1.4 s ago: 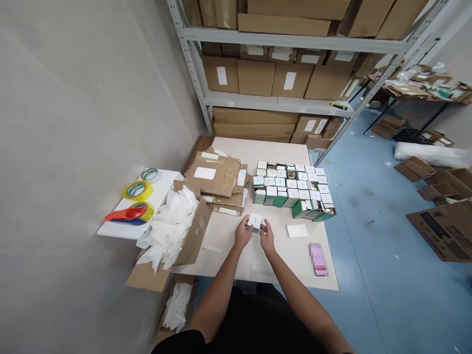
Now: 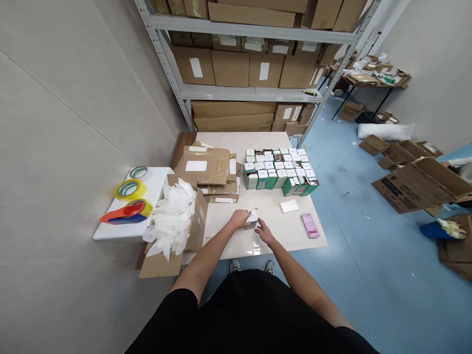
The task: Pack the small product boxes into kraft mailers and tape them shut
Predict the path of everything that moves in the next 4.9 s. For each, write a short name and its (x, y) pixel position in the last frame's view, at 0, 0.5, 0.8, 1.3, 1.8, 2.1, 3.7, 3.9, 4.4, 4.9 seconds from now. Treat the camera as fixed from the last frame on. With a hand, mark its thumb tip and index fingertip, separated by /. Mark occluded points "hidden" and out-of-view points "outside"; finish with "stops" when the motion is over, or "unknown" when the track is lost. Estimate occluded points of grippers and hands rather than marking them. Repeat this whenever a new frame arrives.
pink tumbler: hidden hidden hidden hidden (248, 220) (248, 220) (252, 205) (251, 204) (250, 201) (258, 195)
left hand: (250, 224)/(251, 217) (250, 223)/(251, 219) (245, 210)/(243, 202) (249, 216)/(249, 213) (251, 230)/(249, 212) (250, 229)/(249, 214) (246, 218)/(239, 203) (246, 203)/(240, 186) (250, 186)/(233, 167) (261, 182)/(238, 159)
right hand: (255, 231)/(256, 218) (253, 234)/(254, 221) (253, 235)/(254, 222) (253, 231)/(254, 221) (252, 220)/(254, 219) (258, 219)/(259, 222) (252, 194)/(259, 187) (249, 189)/(256, 184) (252, 213)/(250, 185) (255, 210)/(264, 180)

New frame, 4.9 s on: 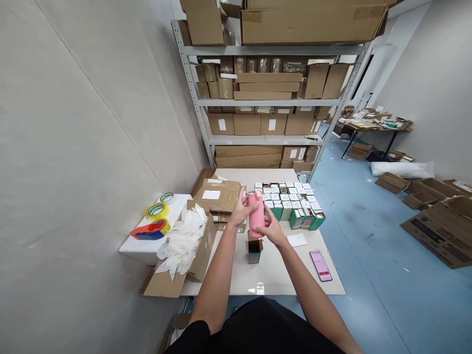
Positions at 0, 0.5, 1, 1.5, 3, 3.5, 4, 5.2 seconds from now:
pink tumbler: (256, 214) (256, 212) (257, 212) (257, 213) (254, 241) hidden hidden hidden
left hand: (258, 203)/(243, 186) (261, 201)/(237, 185) (260, 200)/(238, 186) (258, 203)/(243, 189) (254, 242)/(257, 234) (260, 254)/(260, 246) (253, 247)/(250, 242) (251, 254)/(254, 246)
right hand: (254, 228)/(264, 204) (254, 225)/(268, 202) (255, 226)/(268, 202) (254, 229)/(270, 204) (261, 245)/(261, 248) (261, 245)/(261, 251) (259, 251)/(259, 246) (261, 251)/(259, 248)

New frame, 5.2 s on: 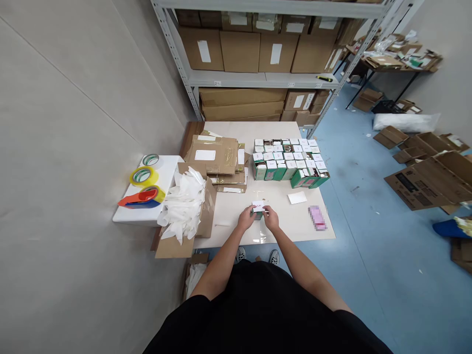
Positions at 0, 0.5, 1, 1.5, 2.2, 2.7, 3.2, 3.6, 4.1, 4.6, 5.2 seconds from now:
small green and white product box: (258, 209) (257, 210) (248, 201) (242, 197) stops
orange and blue tape dispenser: (143, 198) (143, 198) (143, 198) (143, 198) (143, 198) (143, 201) (217, 183) (283, 201) (303, 219) (306, 222) (306, 222)
left hand: (255, 214)/(257, 206) (255, 215)/(258, 209) (244, 207)/(246, 200) (239, 200)/(239, 190) (138, 222)/(138, 216) (114, 254)/(117, 248) (175, 202)/(177, 198) (246, 194)/(244, 190) (274, 201)/(271, 198) (290, 191)/(287, 187) (231, 184)/(227, 178)
right hand: (264, 211)/(262, 209) (264, 219)/(260, 210) (254, 210)/(251, 200) (248, 201)/(246, 192) (159, 201)/(152, 193) (154, 207)/(151, 205) (222, 193)/(218, 189) (285, 209)/(282, 207) (305, 228)/(303, 222) (304, 198)/(302, 190) (255, 176)/(251, 168)

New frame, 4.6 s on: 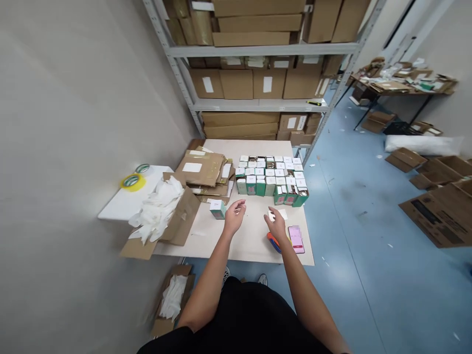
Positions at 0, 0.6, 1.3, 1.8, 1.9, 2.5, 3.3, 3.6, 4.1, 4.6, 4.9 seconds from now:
kraft mailer box with white label: (200, 168) (200, 168) (198, 170) (201, 167) (204, 162) (216, 157) (230, 218) (228, 224) (230, 227) (229, 229) (231, 231)
left hand: (245, 205)/(245, 201) (192, 194)/(191, 189) (183, 172)/(183, 171) (184, 162)/(184, 160) (182, 156)/(184, 154) (188, 153)/(189, 149) (208, 223)/(205, 218) (209, 227)/(205, 219) (214, 235)/(214, 222) (214, 233)/(218, 229) (216, 233)/(217, 228)
right hand: (266, 215)/(268, 207) (217, 189)/(217, 181) (207, 182)/(209, 176) (213, 180)/(216, 175) (219, 172)/(225, 169) (236, 164)/(243, 162) (255, 220)/(260, 214) (249, 228)/(252, 221) (242, 228)/(248, 220) (234, 241)/(241, 233) (240, 237)/(245, 233)

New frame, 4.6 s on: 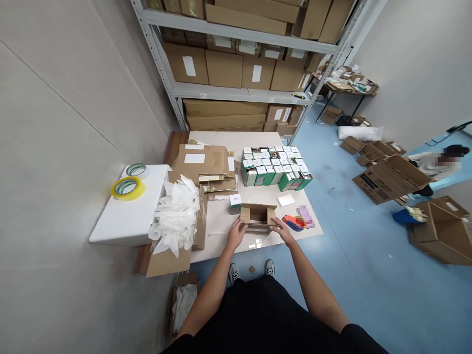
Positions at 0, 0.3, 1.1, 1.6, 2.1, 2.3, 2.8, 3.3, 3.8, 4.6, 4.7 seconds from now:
orange and blue tape dispenser: (294, 223) (294, 223) (294, 223) (294, 223) (295, 218) (294, 221) (300, 224) (298, 214) (276, 222) stops
kraft mailer box with white label: (257, 218) (261, 221) (265, 221) (266, 219) (267, 216) (271, 220) (268, 220) (267, 222) (265, 223) (273, 222) (272, 222)
left hand: (245, 225)/(245, 222) (247, 225)/(243, 220) (252, 227)/(250, 218) (261, 228)/(254, 218) (255, 227)/(250, 216) (261, 233)/(256, 220) (256, 232)/(256, 221) (259, 237)/(258, 221) (259, 229)/(258, 220) (270, 204)/(267, 204) (267, 205)/(264, 205)
right hand: (270, 227)/(271, 219) (273, 222)/(273, 219) (273, 223)/(271, 216) (284, 214)/(284, 203) (295, 222)/(294, 218) (293, 230)/(291, 222) (300, 230)/(299, 228) (296, 220)/(297, 218) (278, 229)/(275, 225) stops

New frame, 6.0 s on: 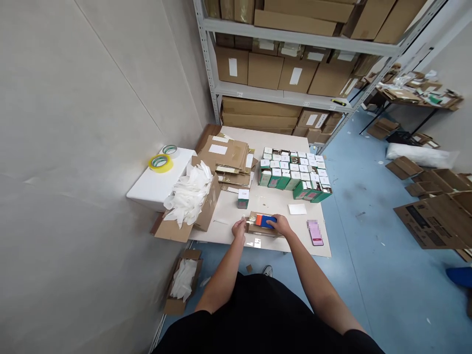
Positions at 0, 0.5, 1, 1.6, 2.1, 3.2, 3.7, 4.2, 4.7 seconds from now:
orange and blue tape dispenser: (266, 221) (265, 220) (264, 221) (277, 221) (304, 225) (302, 236) stops
right hand: (268, 221)/(269, 219) (266, 220)/(268, 219) (265, 220)/(269, 219) (276, 221)/(284, 221) (304, 225)/(311, 226) (291, 227)/(289, 226) (279, 224)/(281, 225) (284, 220)/(284, 226) (281, 229)/(284, 227)

